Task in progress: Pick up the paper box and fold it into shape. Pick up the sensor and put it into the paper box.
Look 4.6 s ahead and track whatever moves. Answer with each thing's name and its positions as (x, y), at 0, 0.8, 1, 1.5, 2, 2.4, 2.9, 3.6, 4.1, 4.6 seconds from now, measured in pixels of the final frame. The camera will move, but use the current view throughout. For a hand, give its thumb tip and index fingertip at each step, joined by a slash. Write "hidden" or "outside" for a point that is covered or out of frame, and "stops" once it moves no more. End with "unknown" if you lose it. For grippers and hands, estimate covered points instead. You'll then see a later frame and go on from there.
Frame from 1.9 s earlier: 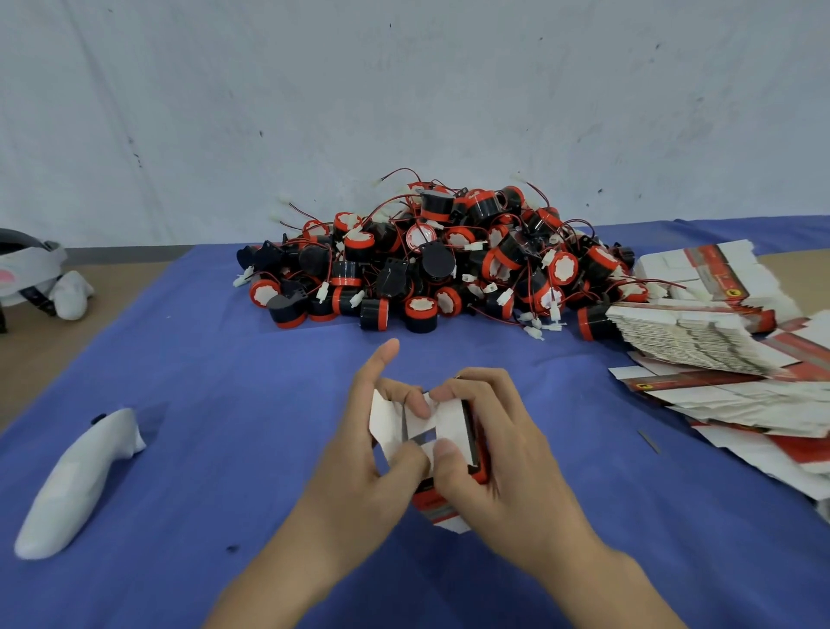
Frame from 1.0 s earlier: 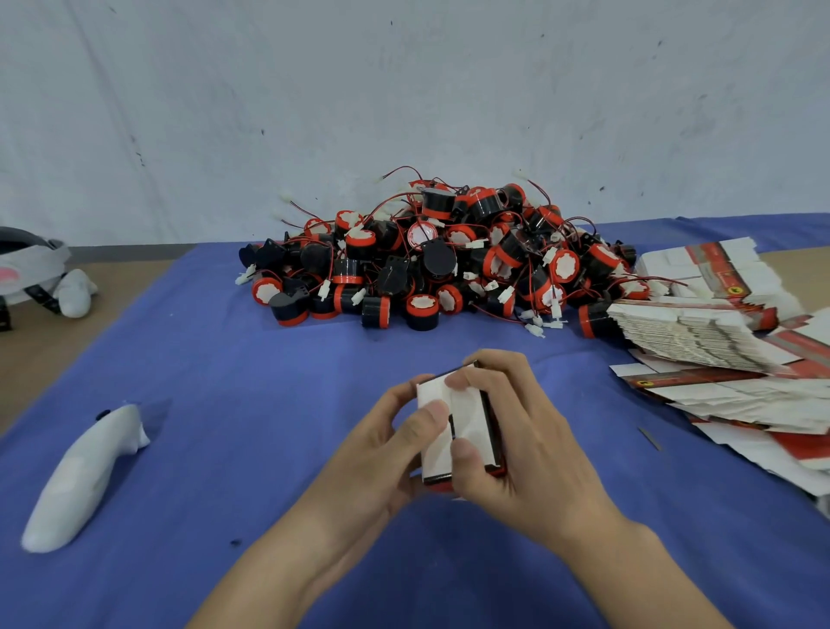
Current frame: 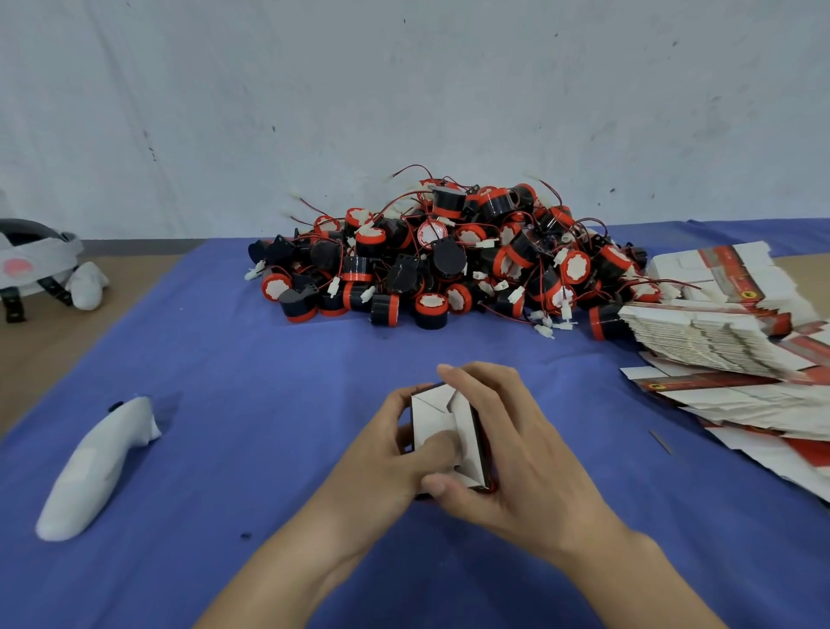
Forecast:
red and white paper box: (450, 438) (452, 429) (434, 427) (423, 413) (437, 405) (460, 406) (463, 416) (439, 415) stops
left hand: (452, 444)/(458, 396) (438, 415)/(434, 358) (439, 437)/(452, 371) (454, 445)/(472, 373) (441, 488)/(471, 388) (453, 475)/(488, 424) (431, 414)/(448, 374) (353, 427)/(357, 407) (352, 420)/(356, 400) (350, 342)/(395, 344)
right hand: (421, 468)/(440, 363) (429, 478)/(448, 357) (417, 494)/(432, 372) (429, 466)/(446, 371) (439, 469)/(445, 409) (453, 461)/(451, 400) (464, 469)/(492, 372) (554, 324)/(554, 302) (537, 273)/(520, 279) (530, 226)/(493, 236)

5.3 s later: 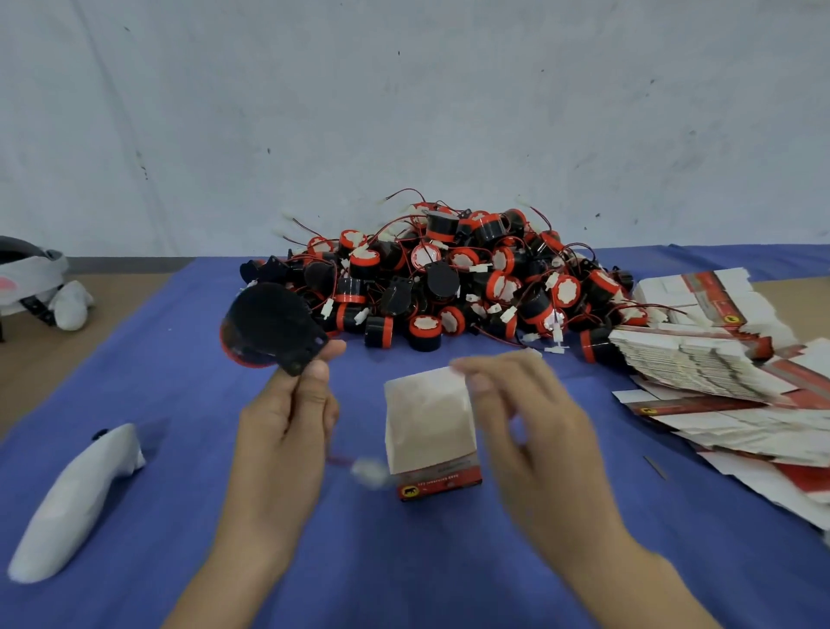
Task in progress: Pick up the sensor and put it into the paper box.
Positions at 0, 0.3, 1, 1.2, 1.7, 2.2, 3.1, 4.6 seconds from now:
red and white paper box: (433, 441) (433, 441) (433, 441) (433, 441) (445, 454) (434, 449) (435, 442) (435, 442)
round black and red wired sensor: (268, 326) (406, 424) (430, 423) (416, 409) (435, 429) (435, 430) (401, 410) (387, 403)
left hand: (312, 363)/(347, 348) (343, 415)/(374, 401) (454, 470)/(430, 379) (435, 464)/(407, 398) (442, 475)/(412, 409) (437, 466)/(411, 407) (358, 397)/(360, 420) (428, 428)/(399, 390)
right hand: (479, 383)/(446, 371) (490, 390)/(474, 337) (431, 472)/(429, 377) (486, 410)/(481, 334) (443, 486)/(454, 380) (437, 485)/(442, 403) (472, 423)/(508, 345) (542, 353)/(521, 327)

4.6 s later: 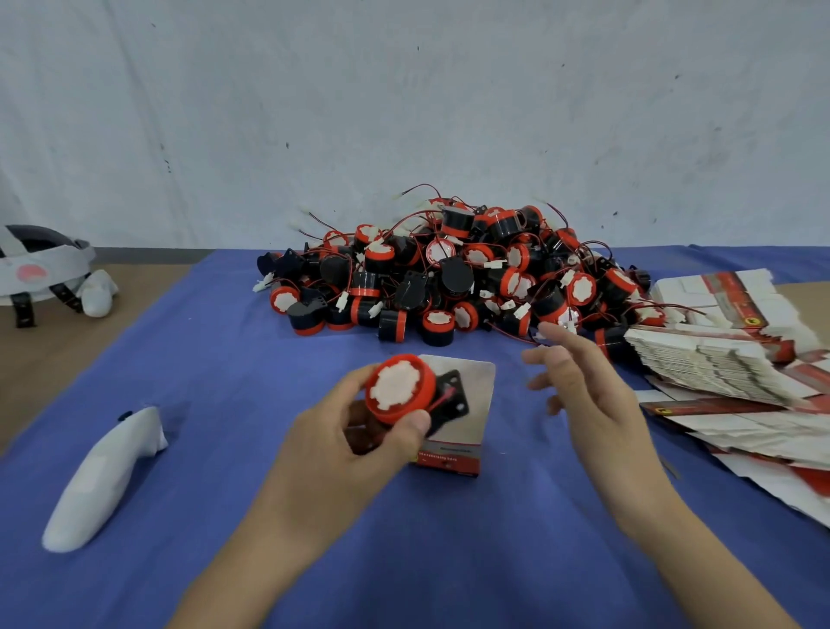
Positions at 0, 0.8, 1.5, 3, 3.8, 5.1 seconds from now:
red and white paper box: (455, 434) (447, 422) (427, 432) (432, 437) stops
round black and red wired sensor: (403, 392) (422, 421) (430, 437) (428, 440) (434, 460) (429, 444)
left hand: (443, 417)/(415, 380) (437, 458)/(410, 387) (430, 457)/(407, 404) (390, 457)/(438, 419) (429, 400)/(458, 378) (399, 417)/(405, 393)
right hand: (558, 347)/(537, 322) (447, 457)/(450, 384) (442, 474)/(437, 403) (437, 431)/(434, 407) stops

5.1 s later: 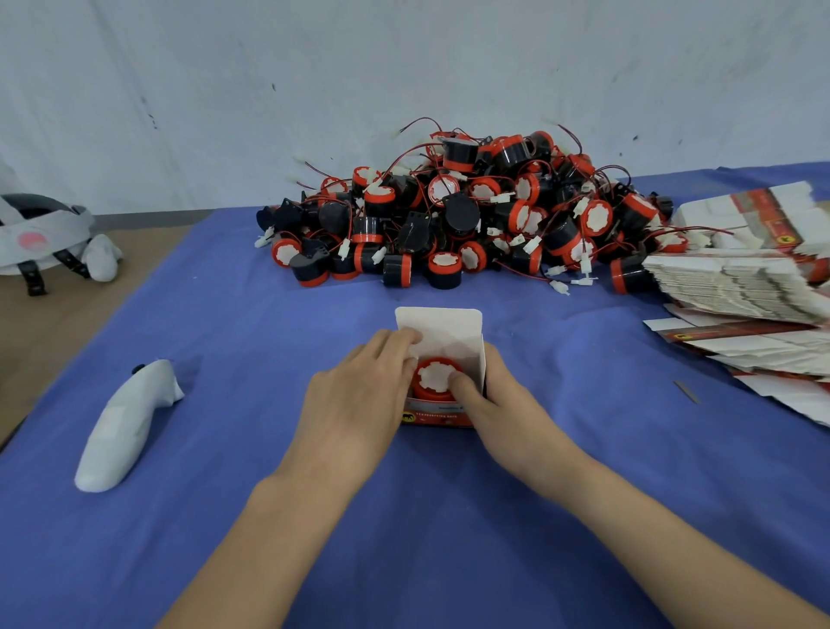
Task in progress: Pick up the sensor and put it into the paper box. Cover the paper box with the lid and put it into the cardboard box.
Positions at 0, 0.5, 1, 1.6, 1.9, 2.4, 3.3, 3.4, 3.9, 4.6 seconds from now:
red and white paper box: (442, 374) (439, 374) (442, 374) (440, 375) (441, 374) (440, 379) (439, 373) (440, 371) (440, 379) (443, 393)
left hand: (405, 355)/(411, 332) (404, 365)/(405, 375) (398, 373)/(415, 344) (400, 368)/(405, 370) (400, 374)/(424, 344) (399, 378)/(406, 344) (418, 389)/(436, 375) (417, 388)/(436, 375) (416, 389)/(427, 381) (416, 400)/(428, 391)
right hand: (451, 368)/(439, 347) (455, 370)/(438, 344) (455, 370)/(438, 344) (457, 374)/(436, 350) (458, 375)/(439, 350) (448, 377)/(448, 329) (471, 402)/(463, 343) (471, 401)/(456, 344) (466, 398)/(446, 384) (466, 401)/(456, 365)

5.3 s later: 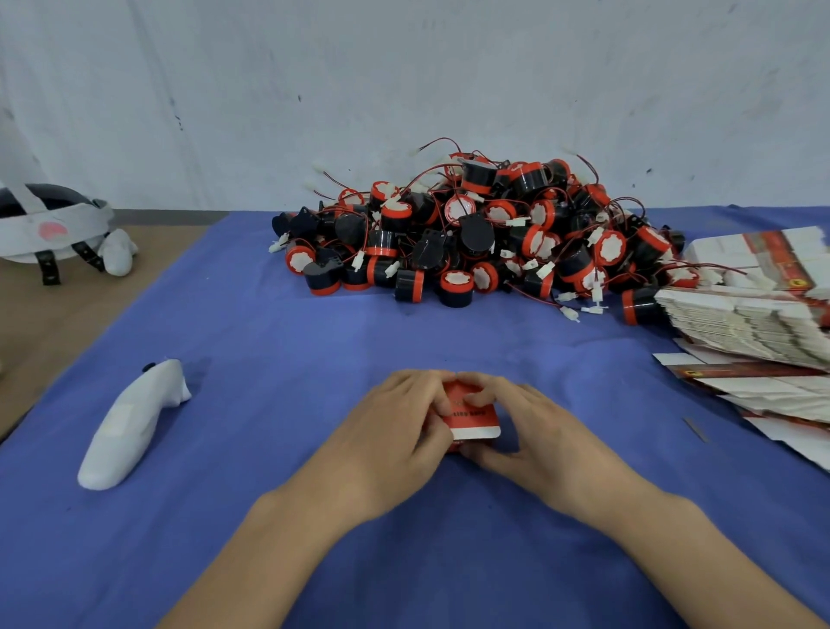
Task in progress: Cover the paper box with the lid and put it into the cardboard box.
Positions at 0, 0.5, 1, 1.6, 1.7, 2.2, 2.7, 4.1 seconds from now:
left hand: (436, 419)/(445, 420) (447, 423)/(452, 418) (445, 445)/(450, 422) (443, 442)/(448, 422) (451, 444)/(447, 424) (445, 442)/(445, 420) (446, 445)/(462, 400) (439, 419)/(465, 388)
right hand: (462, 449)/(455, 382) (462, 452)/(456, 383) (467, 448)/(457, 402) (463, 440)/(466, 418) (463, 443)/(464, 417) (467, 438)/(466, 419) (460, 447)/(460, 397) (487, 411)/(456, 384)

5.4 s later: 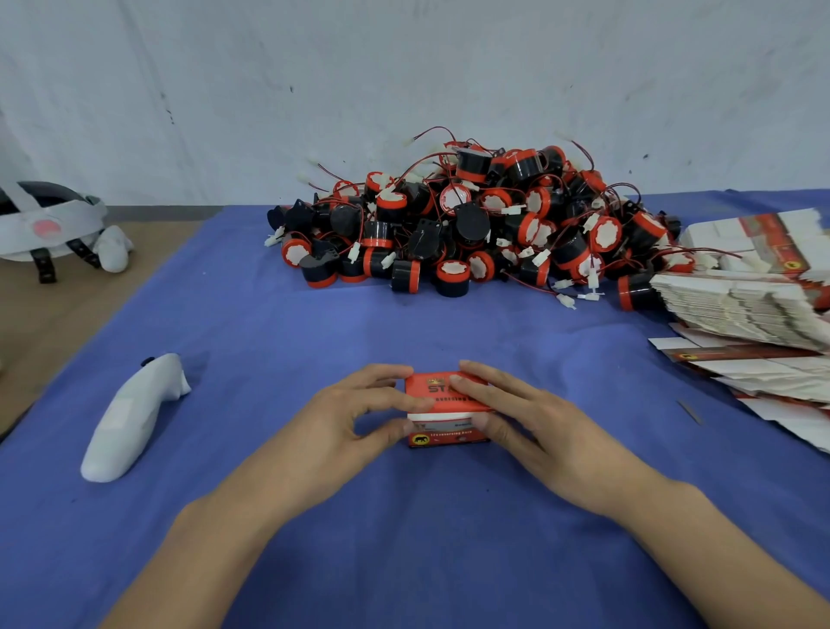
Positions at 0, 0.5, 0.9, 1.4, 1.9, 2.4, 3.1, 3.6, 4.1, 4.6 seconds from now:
red and white paper box: (447, 409) (448, 409) (450, 406) (448, 406) (453, 405) (454, 408) (465, 383) (461, 411) (485, 395) (480, 395)
left hand: (413, 425)/(437, 407) (409, 434)/(436, 416) (441, 445)/(461, 412) (393, 423)/(418, 409) (438, 361)/(410, 335) (432, 384)/(416, 347) (424, 368)/(435, 354) (442, 340)/(452, 377) (466, 366)/(467, 364) (460, 371)/(460, 362)
right hand: (479, 421)/(449, 378) (480, 424)/(445, 389) (470, 421)/(459, 418) (502, 433)/(507, 440) (485, 338)/(487, 320) (469, 365)/(455, 342) (490, 360)/(476, 358) (485, 359)/(459, 378) (524, 343)/(488, 366) (518, 346)/(484, 368)

